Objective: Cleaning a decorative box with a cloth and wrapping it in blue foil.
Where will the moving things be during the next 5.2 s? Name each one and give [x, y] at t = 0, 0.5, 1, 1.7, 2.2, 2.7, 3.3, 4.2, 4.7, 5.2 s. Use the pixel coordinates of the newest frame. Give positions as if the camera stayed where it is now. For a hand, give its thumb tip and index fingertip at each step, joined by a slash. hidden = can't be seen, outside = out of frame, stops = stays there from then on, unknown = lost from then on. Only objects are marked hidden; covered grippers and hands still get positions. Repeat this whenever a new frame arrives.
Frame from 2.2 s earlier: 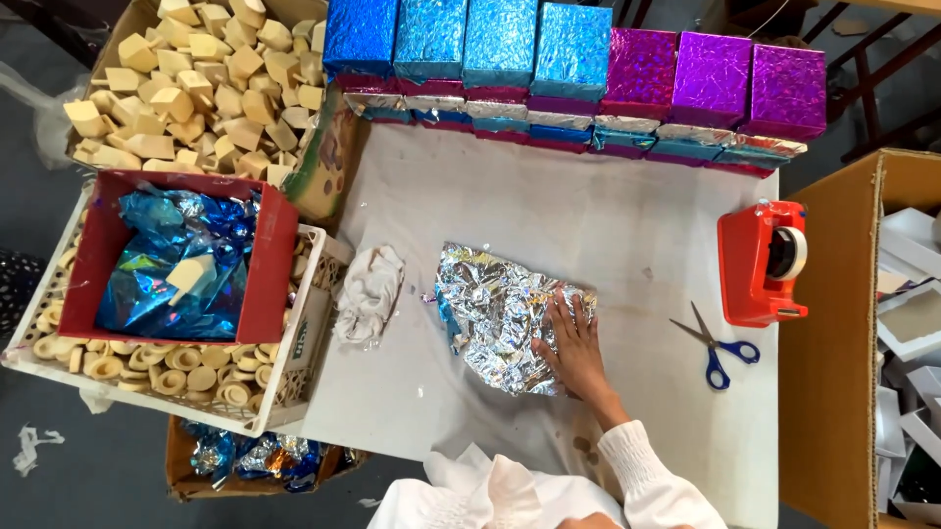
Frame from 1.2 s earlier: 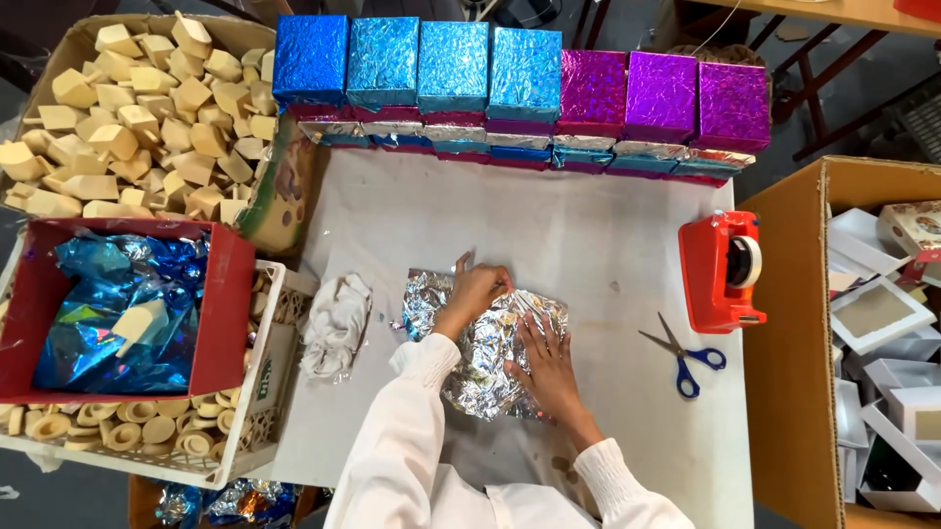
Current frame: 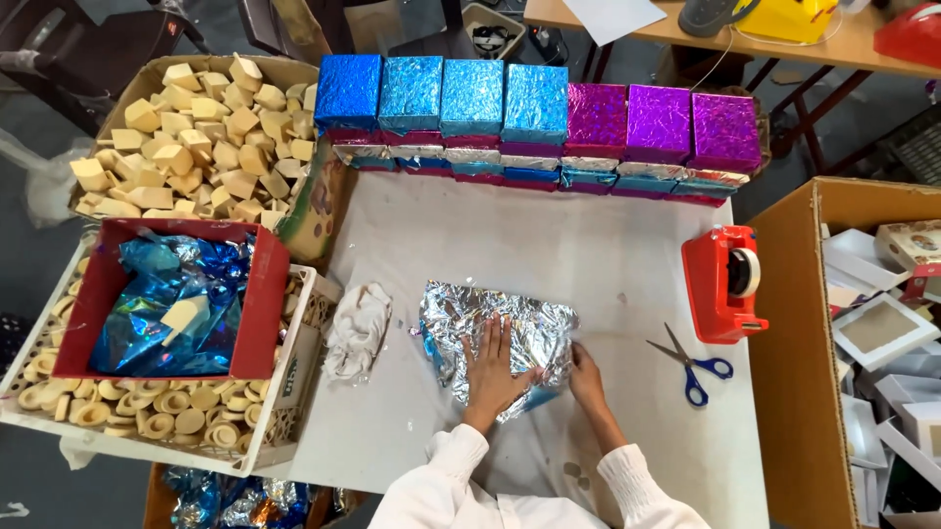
decorative cream and red box: hidden hidden [630, 328] [557, 320] stops
left hand: [540, 367]/[503, 317] [544, 381]/[508, 319] [544, 390]/[523, 330] [534, 371]/[490, 324] [469, 321]/[466, 318] [453, 342]/[447, 336] [445, 333]/[438, 333] [431, 328]/[429, 329] [514, 367]/[513, 348] [501, 346]/[477, 322]
right hand: [564, 354]/[563, 342] [572, 353]/[572, 345] [664, 362]/[661, 350] [582, 350]/[578, 344] [580, 350]/[577, 345] [578, 353]/[576, 346] [578, 352]/[575, 345] [582, 351]/[579, 345] [581, 353]/[582, 348] [581, 345]/[577, 342]

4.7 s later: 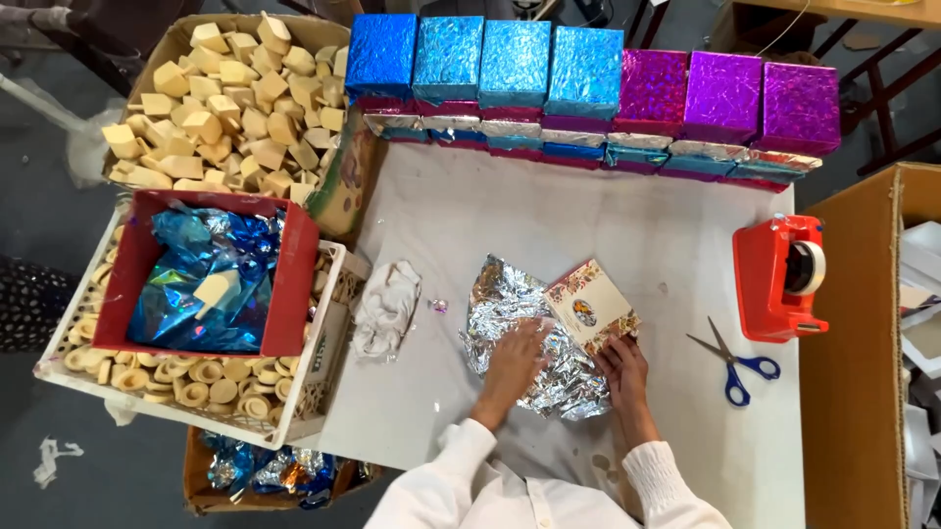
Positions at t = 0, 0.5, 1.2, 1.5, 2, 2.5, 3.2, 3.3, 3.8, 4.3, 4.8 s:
decorative cream and red box: [591, 307] [586, 302] [549, 335] [544, 346] [541, 344] [540, 348] [544, 339] stops
left hand: [543, 355]/[542, 335] [529, 332]/[504, 306] [489, 316]/[478, 303] [506, 324]/[492, 307] [524, 337]/[507, 315] [526, 338]/[519, 308] [524, 339]/[514, 320] [525, 344]/[513, 322] [522, 344]/[513, 322] [493, 320]/[482, 298] [484, 310]/[465, 282]
right hand: [613, 339]/[613, 333] [613, 330]/[609, 327] [554, 371]/[551, 354] [545, 390]/[540, 367] [558, 366]/[577, 341] [561, 370]/[568, 361] [564, 362]/[574, 354] [564, 362]/[574, 354] [565, 363]/[574, 355] [628, 368]/[649, 355] [577, 373]/[596, 350]

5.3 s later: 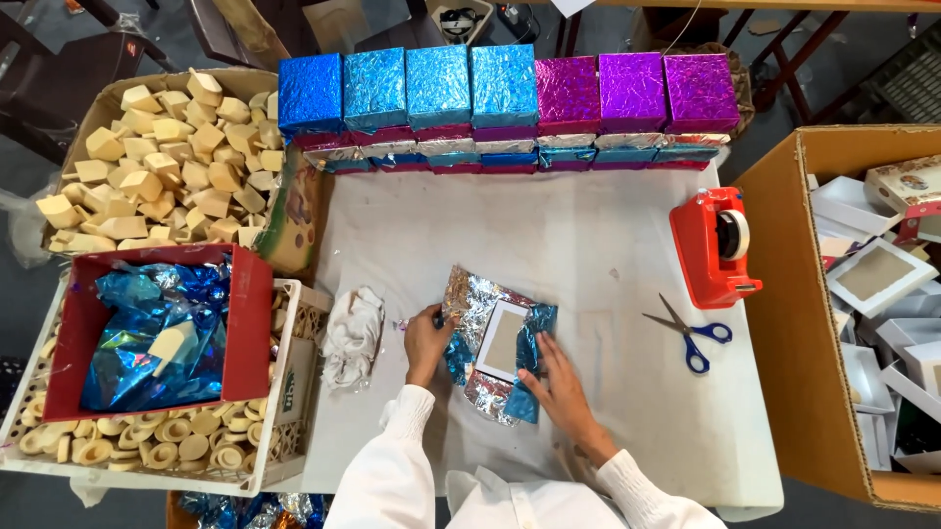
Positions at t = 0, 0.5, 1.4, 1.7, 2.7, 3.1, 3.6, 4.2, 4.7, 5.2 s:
blue and silver foil sheet: [498, 342] [491, 343] [503, 338] [504, 335] [500, 337] [501, 332] [504, 335] [510, 347] [511, 353] [509, 363]
left hand: [456, 318]/[443, 305] [508, 350]/[489, 329] [517, 401]/[510, 400] [507, 397]/[499, 394] [525, 359]/[501, 330] [518, 356]/[502, 331] [513, 354]/[501, 331] [468, 312]/[434, 291] [467, 324]/[462, 324] [516, 346]/[510, 346]
right hand: [521, 372]/[540, 334] [531, 359]/[527, 336] [540, 308]/[547, 306] [537, 305]/[545, 306] [527, 314]/[536, 309] [534, 342]/[536, 332] [520, 365]/[518, 330] [517, 372]/[518, 333] [514, 374]/[514, 335] [521, 372]/[518, 336]

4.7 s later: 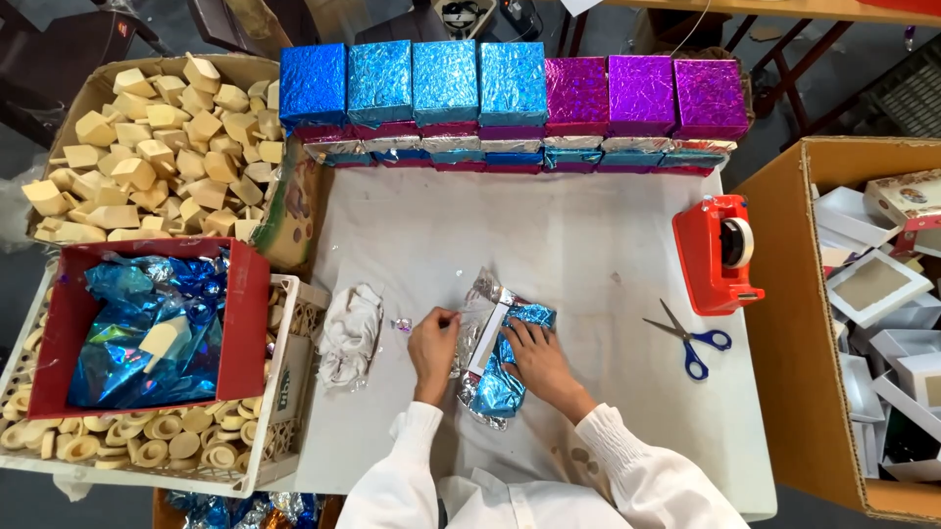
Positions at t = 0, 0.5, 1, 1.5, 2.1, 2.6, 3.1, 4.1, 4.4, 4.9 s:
left hand: [458, 316]/[453, 316] [506, 339]/[501, 340] [524, 358]/[519, 349] [520, 364]/[523, 344] [527, 362]/[526, 346] [531, 364]/[531, 348] [521, 366]/[524, 354] [529, 370]/[520, 338] [532, 372]/[522, 344] [531, 375]/[523, 349]
right hand: [503, 367]/[505, 328] [511, 366]/[509, 330] [499, 329]/[515, 305] [537, 308]/[540, 304] [523, 275]/[535, 262] [509, 292]/[520, 281] [532, 338]/[516, 317] [535, 369]/[526, 336] [534, 367]/[527, 339] [697, 308]/[698, 313]

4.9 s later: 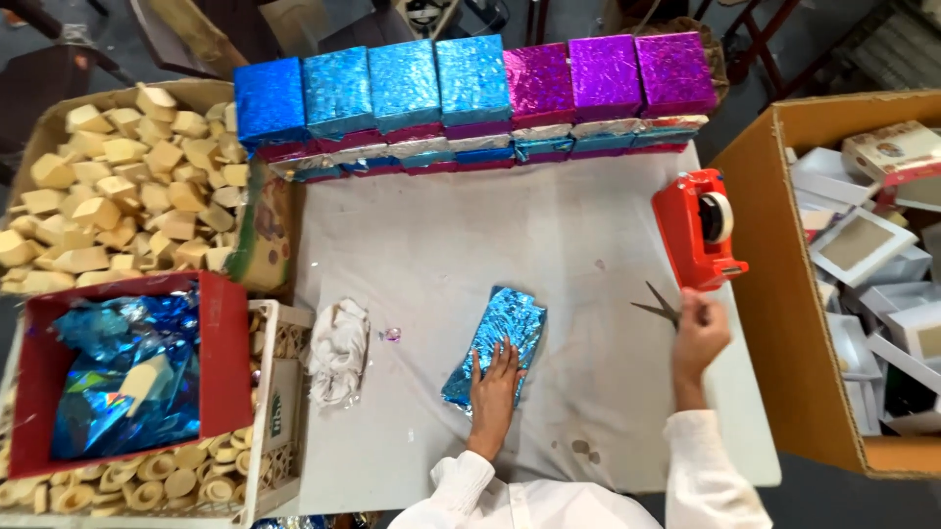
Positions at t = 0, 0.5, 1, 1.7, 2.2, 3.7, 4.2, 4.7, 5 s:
right hand: [684, 289]/[685, 294] [735, 254]/[745, 262] [744, 259]/[742, 263] [739, 276]/[739, 268] [734, 283]/[750, 285] [725, 275]/[741, 275] [714, 281]/[726, 283] [627, 313]/[629, 313] [518, 332]/[522, 325]

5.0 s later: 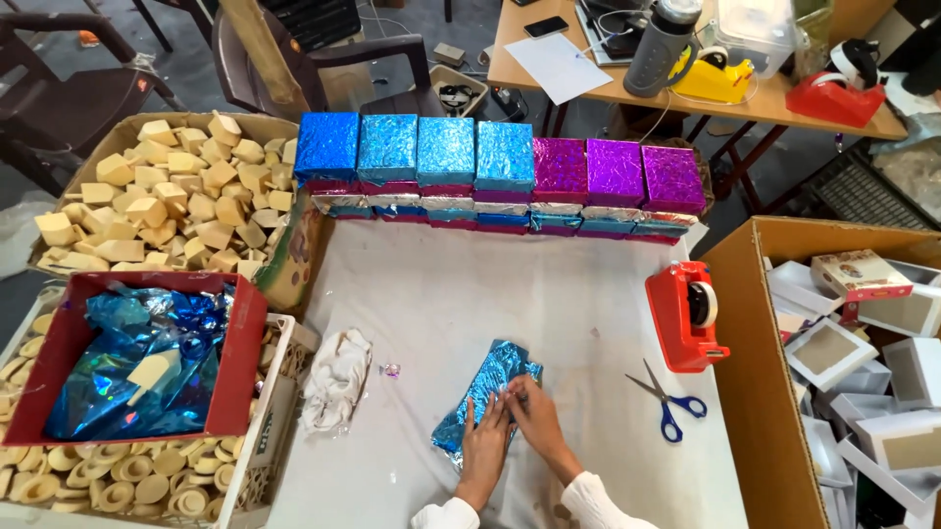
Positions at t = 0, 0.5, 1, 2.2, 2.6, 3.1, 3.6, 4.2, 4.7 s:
blue and silver foil sheet: [488, 400] [487, 403] [490, 405] [492, 406] [492, 403] [490, 409] [491, 404] [504, 412] [526, 385]
left hand: [515, 425]/[507, 397] [515, 426]/[508, 400] [517, 426]/[509, 398] [518, 427]/[510, 401] [517, 427]/[510, 401] [514, 430]/[508, 402] [555, 496]/[566, 481] [485, 406]/[472, 384] [501, 393]/[491, 369]
right hand: [512, 390]/[517, 384] [524, 383]/[530, 378] [516, 392]/[530, 391] [533, 399]/[548, 395] [529, 399]/[551, 411] [536, 408]/[539, 416] [545, 407]/[548, 417] [542, 407]/[539, 406] [550, 395]/[558, 372]

